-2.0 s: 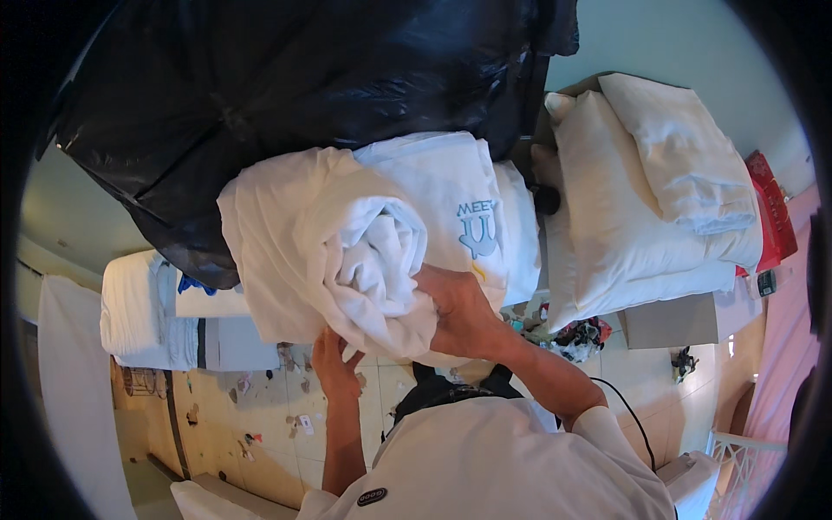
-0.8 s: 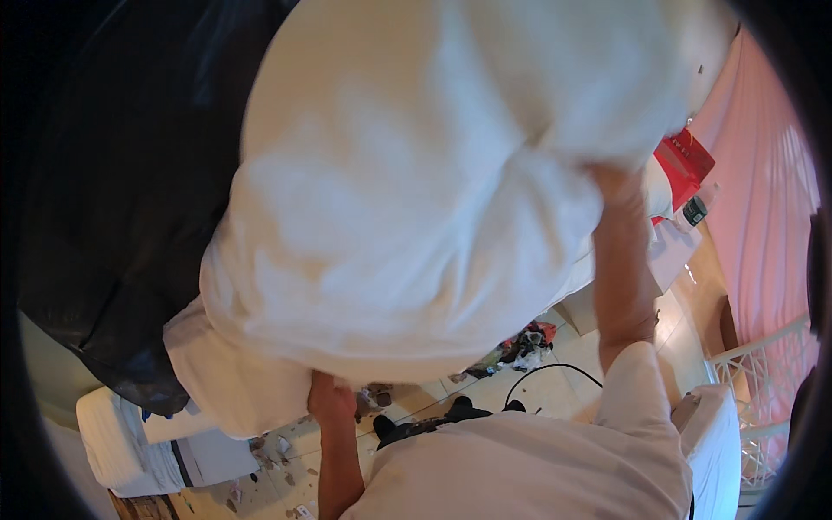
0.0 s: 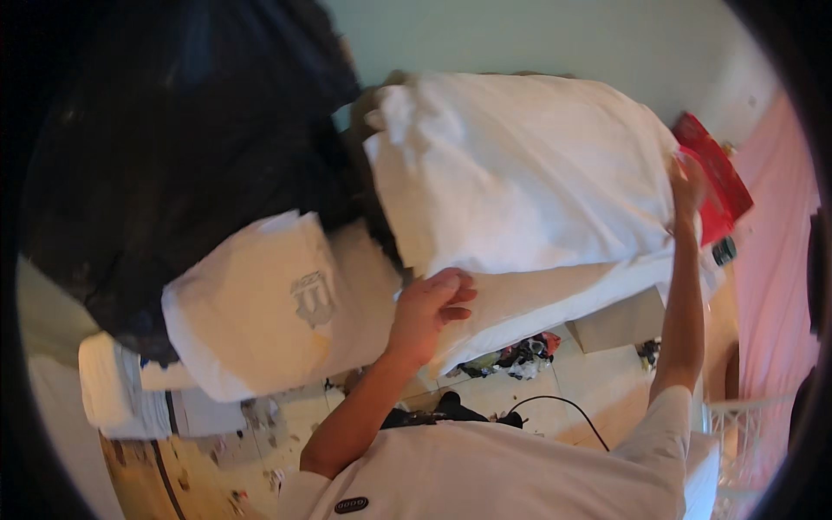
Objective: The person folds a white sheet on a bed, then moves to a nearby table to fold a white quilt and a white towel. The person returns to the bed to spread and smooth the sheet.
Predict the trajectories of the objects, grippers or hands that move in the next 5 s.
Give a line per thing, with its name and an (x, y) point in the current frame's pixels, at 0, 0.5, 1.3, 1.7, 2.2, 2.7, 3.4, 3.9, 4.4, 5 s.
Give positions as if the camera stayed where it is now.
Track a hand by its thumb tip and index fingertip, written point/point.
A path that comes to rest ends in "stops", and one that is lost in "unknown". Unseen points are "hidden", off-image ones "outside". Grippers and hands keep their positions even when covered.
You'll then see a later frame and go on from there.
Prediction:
plain white folded sheet: (520, 175) (543, 166) stops
white sheet with blue logo: (254, 305) (254, 305) (254, 305) (251, 310) (244, 334) (251, 316) (200, 405) outside outside (519, 499)
left hand: (451, 282)/(458, 275) (359, 339)/(349, 321) (291, 364)/(281, 350) (270, 387)/(262, 380) (252, 404)/(265, 384) (243, 379)/(255, 370) (254, 405)/(262, 389) (341, 477)/(353, 462) (498, 490)/(502, 482) (527, 469)/(535, 455)
right hand: (674, 160)/(685, 154) (614, 216)/(633, 201) (435, 313)/(436, 294) (322, 296)/(349, 271) (267, 405)/(245, 392) (316, 318)/(346, 293) (253, 497)/(235, 463) outside outside outside

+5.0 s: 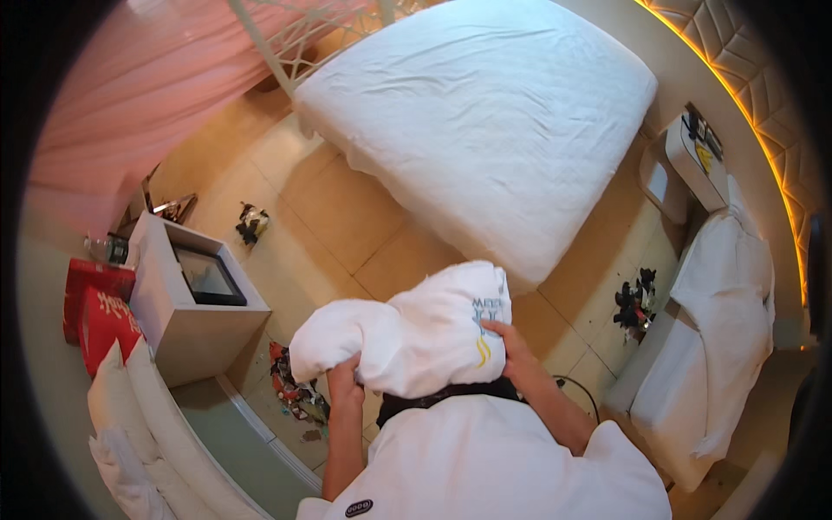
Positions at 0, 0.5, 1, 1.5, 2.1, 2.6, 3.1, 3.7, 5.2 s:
white sheet with blue logo: (406, 335) (453, 215) (493, 176) (491, 176) (489, 180) (488, 172) (485, 177) (490, 175) (475, 196)
left hand: (360, 352)/(349, 340) (396, 217)/(389, 197) (454, 202)/(448, 202) (516, 235)/(501, 225) (545, 242)/(529, 234) (546, 222)/(525, 211) (536, 208)/(518, 201) (536, 193)/(525, 198) (453, 271)/(441, 277)
right hand: (481, 324)/(469, 318) (542, 261)/(540, 243) (540, 255)/(541, 260) (552, 211)/(561, 214) (554, 199)/(556, 199) (543, 191)/(543, 191) (546, 195)/(543, 192) (548, 199)/(533, 191) (540, 191)/(539, 186)

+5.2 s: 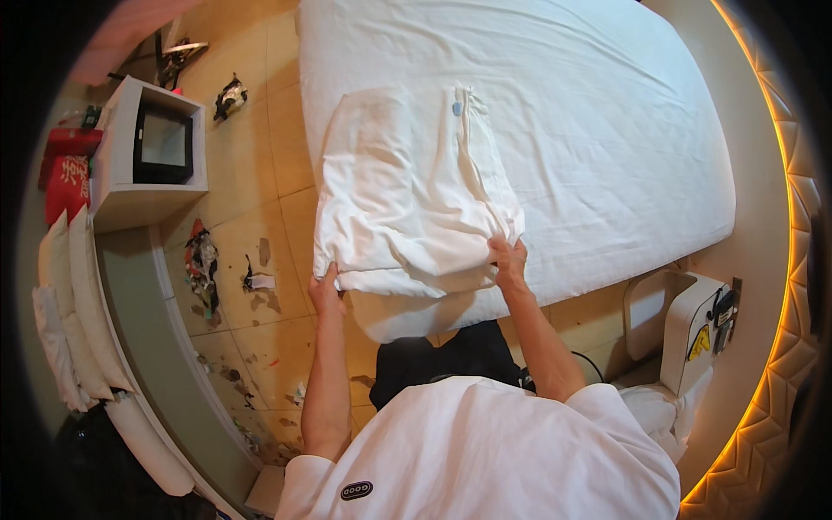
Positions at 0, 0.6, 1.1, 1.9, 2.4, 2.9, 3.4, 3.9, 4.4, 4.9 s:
white sheet with blue logo: (413, 198) (397, 199) (390, 204) (376, 204) (408, 175) (483, 174) (479, 181) (494, 181) (493, 184) (508, 176)
left hand: (334, 263)/(325, 259) (379, 269)/(356, 251) (310, 266)/(295, 253) (265, 246)/(251, 243) (283, 176)/(246, 164) (359, 254)/(342, 251) (315, 264)/(301, 264) (331, 282)/(317, 281) (333, 289)/(319, 284) (382, 279)/(367, 276)
right hand: (491, 241)/(498, 231) (343, 299)/(319, 275) (324, 289)/(314, 256) (475, 246)/(481, 237) (578, 170)/(574, 156) (582, 244)/(586, 244) (551, 218)/(545, 224) (608, 212)/(606, 213) (582, 210)/(599, 215) (609, 194)/(610, 200)

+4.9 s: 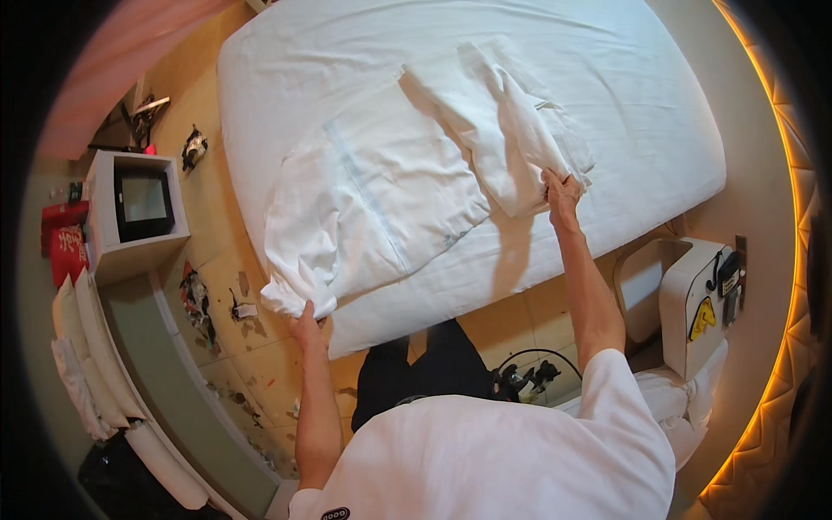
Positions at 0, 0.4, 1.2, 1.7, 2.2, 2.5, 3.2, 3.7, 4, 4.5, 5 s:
white sheet with blue logo: (422, 175) (428, 182) (516, 145) (517, 138) (513, 133) (525, 129) (519, 126) (502, 130) (476, 149) (501, 136) (535, 146)
left hand: (309, 300)/(301, 298) (338, 286)/(341, 290) (536, 221)/(532, 224) (531, 236)/(530, 237) (533, 231)/(530, 233) (572, 234)/(569, 238) (607, 191)/(605, 193) (579, 150)/(569, 153) (571, 174)/(562, 174) (626, 146)/(620, 144) (590, 202)/(581, 205)
right hand: (544, 170)/(549, 176) (529, 214)/(531, 209) (657, 144)/(657, 144) (615, 201)/(613, 203) (565, 169)/(567, 164) (655, 146)/(660, 143) (637, 169)/(644, 172) (599, 178)/(599, 172) (600, 186)/(597, 187) (601, 154)/(582, 156) (642, 156)/(641, 152)

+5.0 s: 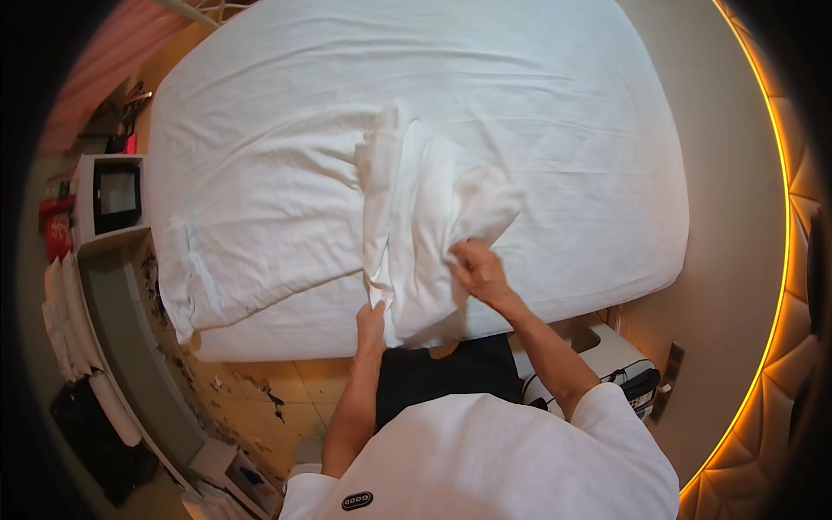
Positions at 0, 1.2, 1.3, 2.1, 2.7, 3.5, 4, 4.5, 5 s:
white sheet with blue logo: (358, 221) (341, 231) (340, 230) (559, 190) (401, 164) stops
left hand: (385, 299)/(385, 296) (437, 317)/(431, 303) (439, 317)/(433, 302) (687, 260)/(692, 230) (485, 242)/(472, 235) (488, 248)/(471, 238) (415, 270)/(416, 273) (271, 319)/(284, 317) (217, 320)/(198, 322)
right hand: (455, 258)/(459, 252) (450, 258)/(441, 264) (454, 253)/(442, 260) (730, 168)/(731, 169) (582, 243)/(582, 242) (606, 237)/(608, 239) (469, 271)/(470, 269) (321, 294)/(326, 294) (273, 294)/(283, 282)

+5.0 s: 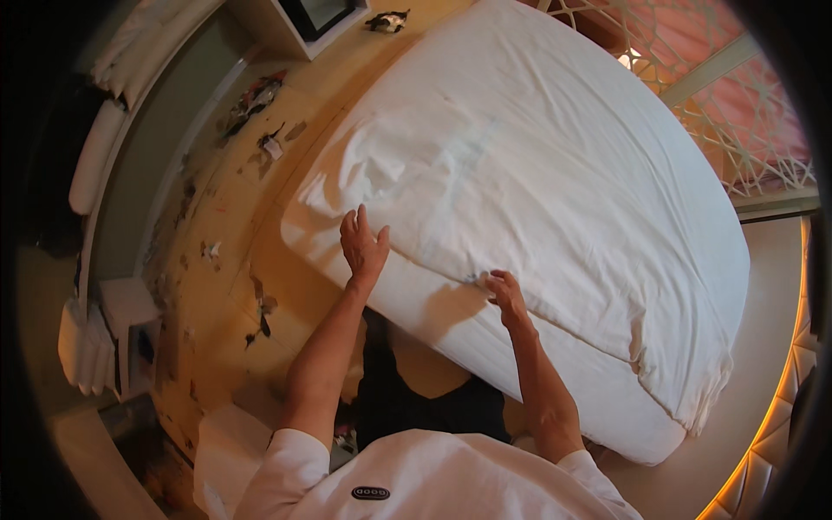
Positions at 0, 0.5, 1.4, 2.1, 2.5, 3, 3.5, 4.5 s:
white sheet with blue logo: (533, 234) (495, 218) (507, 213) (517, 215) (530, 200) (534, 185) (517, 167) (525, 164)
left hand: (387, 229)/(363, 206) (362, 226)/(363, 206) (306, 205)/(313, 198) (363, 140)/(370, 141) (417, 139)/(441, 126) (363, 113)/(374, 121) (338, 94)/(342, 102) (459, 86)/(464, 92)
right hand: (488, 280)/(491, 275) (415, 243)/(420, 247) (379, 224)/(400, 228) (371, 201)/(382, 204) (345, 187)/(354, 184) (359, 143)/(359, 151) (371, 118)/(381, 134) (364, 130)/(377, 144)

